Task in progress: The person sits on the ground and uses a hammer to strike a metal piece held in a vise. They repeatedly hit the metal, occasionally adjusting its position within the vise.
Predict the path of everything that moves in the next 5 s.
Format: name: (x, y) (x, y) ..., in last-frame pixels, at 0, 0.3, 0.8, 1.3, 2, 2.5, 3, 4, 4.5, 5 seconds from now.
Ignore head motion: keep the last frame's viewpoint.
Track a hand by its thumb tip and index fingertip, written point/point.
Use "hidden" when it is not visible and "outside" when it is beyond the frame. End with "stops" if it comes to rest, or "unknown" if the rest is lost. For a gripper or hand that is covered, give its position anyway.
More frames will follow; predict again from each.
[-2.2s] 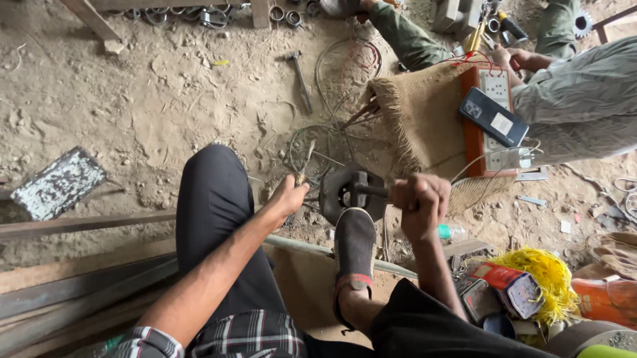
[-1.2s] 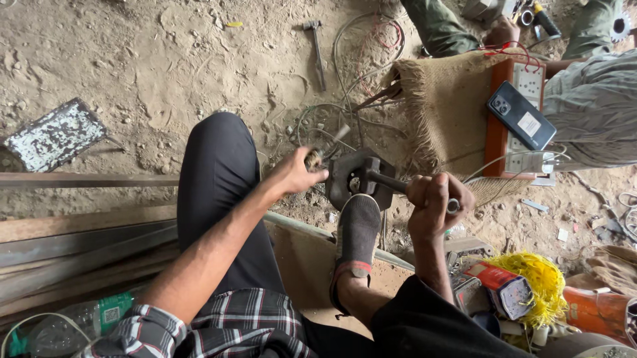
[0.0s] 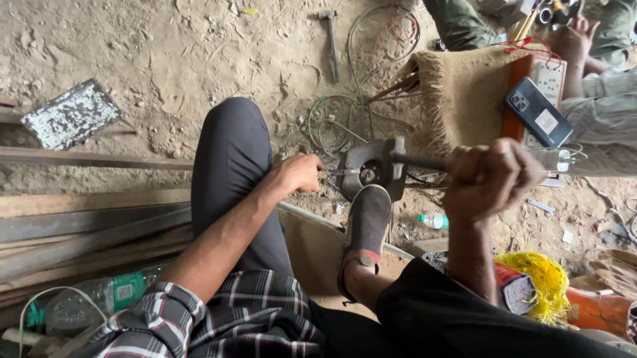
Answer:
metal pliers: (326, 173) (322, 173) (329, 164) (327, 172) (323, 149) (318, 136) (306, 129) (417, 121) (423, 115) (421, 113)
pipe-handled hammer: (438, 164) (396, 174) (429, 184) (440, 186) (448, 192) (449, 191) (456, 179) (515, 183) (527, 191) (521, 193)
left hand: (306, 185)/(318, 167) (304, 185)/(311, 170) (322, 181)/(319, 169) (317, 186)/(318, 166) (327, 158)/(323, 155) (325, 141)/(324, 149) (312, 158)/(317, 151) (404, 148)/(420, 131) (411, 139)/(422, 123) (410, 131)/(421, 120)
right hand: (504, 150)/(489, 179) (476, 158)/(460, 187) (497, 180)/(480, 207) (512, 175)/(492, 195) (525, 192)/(504, 218) (525, 196)/(505, 222) (532, 195)/(512, 208) (535, 181)/(508, 199) (566, 200)/(530, 227) (573, 210)/(533, 229)

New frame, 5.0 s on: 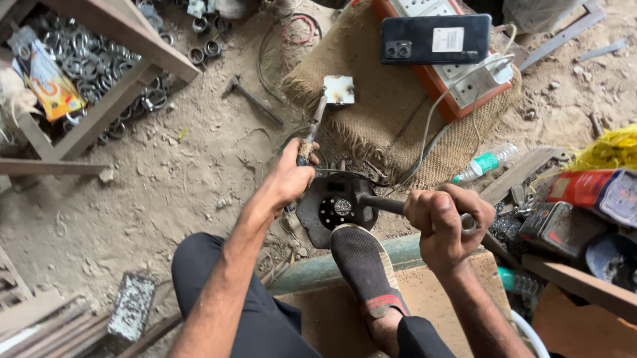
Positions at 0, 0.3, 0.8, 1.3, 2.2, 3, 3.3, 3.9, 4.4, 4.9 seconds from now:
metal pliers: (308, 147) (305, 141) (274, 231) (289, 245) (285, 236) (277, 237) (275, 238) (274, 239) (276, 239) (285, 233)
pipe-handled hammer: (392, 206) (377, 208) (354, 210) (356, 217) (363, 212) (364, 208) (365, 208) (361, 210) (364, 208) (369, 205)
small whitish square metal piece: (338, 91) (338, 89) (297, 177) (314, 200) (306, 201) (290, 209) stops
left hand: (309, 171)/(314, 150) (320, 155)/(307, 155) (284, 245)/(275, 228) (296, 257)/(286, 240) (286, 253)/(274, 236) (270, 256)/(263, 234) (264, 250)/(264, 238) (262, 249)/(262, 228) (263, 249)/(264, 228) (290, 251)/(277, 228)
right hand: (446, 198)/(440, 226) (436, 191)/(442, 221) (425, 192)/(428, 222) (412, 194)/(421, 221) (424, 185)/(424, 207) (428, 181)/(429, 202) (429, 182)/(431, 201) (420, 182)/(425, 203) (426, 182)/(429, 200) (434, 178)/(437, 198)

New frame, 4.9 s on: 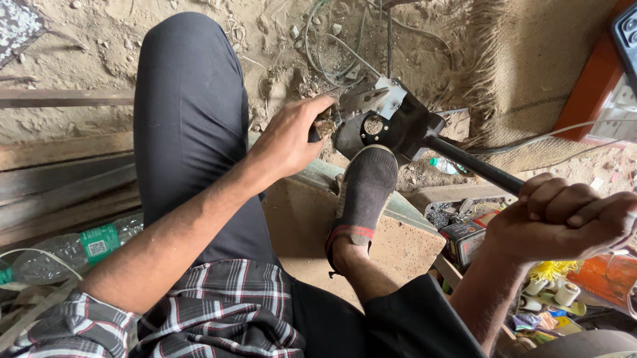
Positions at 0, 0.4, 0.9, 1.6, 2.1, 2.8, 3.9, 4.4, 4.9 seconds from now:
metal pliers: (333, 114) (332, 115) (331, 119) (332, 125) (329, 123) (324, 128) stops
pipe-handled hammer: (479, 166) (478, 166) (479, 166) (481, 165) (468, 163) (409, 129) (420, 124) (411, 116) (414, 124)
small whitish square metal piece: (388, 98) (388, 98) (386, 98) (388, 96) (384, 97) hidden (368, 96) (363, 100) (364, 101)
left hand: (322, 137)/(329, 102) (319, 139)/(330, 121) (316, 145)/(324, 116) (309, 150)/(312, 114) (328, 140)/(309, 133) (322, 145)/(307, 139) (322, 142)/(309, 139) (323, 142)/(307, 134) (322, 142)/(305, 134)
right hand: (632, 207)/(584, 218) (625, 206)/(583, 218) (623, 206)/(585, 219) (631, 206)/(587, 217) (556, 173)/(532, 198) (478, 124)/(451, 137) (505, 107)/(480, 152) (466, 91)/(444, 123) (484, 110)/(469, 142)

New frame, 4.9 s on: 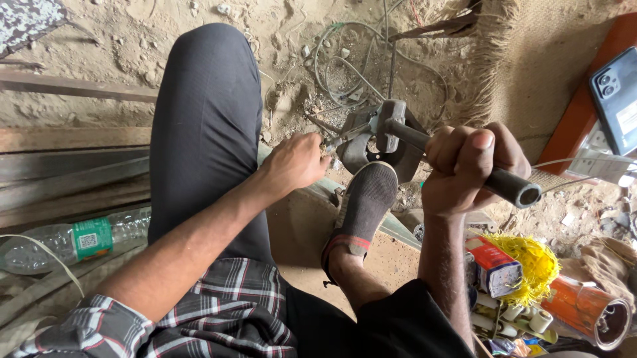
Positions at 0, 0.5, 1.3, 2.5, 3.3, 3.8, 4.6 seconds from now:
pipe-handled hammer: (428, 144) (430, 145) (457, 156) (453, 204) (425, 229) (431, 238) (426, 241)
small whitish square metal piece: (374, 122) (375, 124) (386, 121) stops
right hand: (491, 137)/(473, 165) (494, 137)/(477, 168) (543, 167)/(516, 200) (534, 215)/(514, 236) (427, 231)/(440, 224) (421, 238)/(421, 232) (409, 243)/(414, 235)

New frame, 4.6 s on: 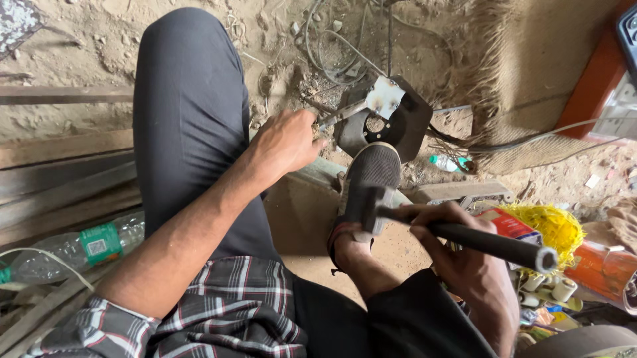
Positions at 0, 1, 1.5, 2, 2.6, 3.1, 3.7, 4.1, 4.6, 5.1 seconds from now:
pipe-handled hammer: (433, 227) (435, 223) (453, 222) (418, 227) (426, 227) (434, 226) (429, 207) (429, 222) (429, 224) (428, 252)
right hand: (415, 230)/(420, 222) (405, 221)/(410, 207) (443, 195)/(431, 171) (407, 237)/(387, 224) (416, 227)/(395, 211) (424, 239)/(386, 209) (445, 195)/(421, 198) (432, 213)/(418, 212) (433, 213)/(409, 209) (435, 238)/(418, 213)

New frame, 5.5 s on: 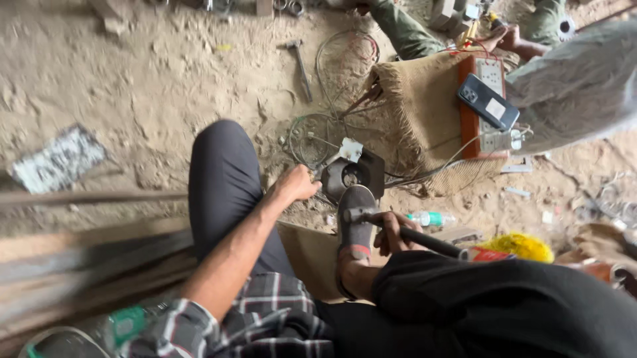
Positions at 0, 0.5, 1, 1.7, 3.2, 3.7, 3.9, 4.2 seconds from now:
pipe-handled hammer: (398, 229) (392, 212) (376, 195) (391, 155) (371, 152) (364, 165) (379, 160) (401, 156)
small whitish square metal piece: (350, 150) (347, 129) (348, 151) (353, 158) stops
left hand: (319, 183)/(302, 177) (319, 177)/(302, 171) (313, 187)/(302, 177) (299, 190)/(307, 182) (300, 194)/(302, 188) (299, 193)/(301, 187) stops
right hand: (389, 212)/(373, 219) (385, 222)/(378, 219) (371, 205)/(374, 204) (396, 180)/(398, 152) (378, 173)/(376, 148) (374, 188)/(369, 164) (382, 183)/(383, 159) (397, 177)/(406, 156)

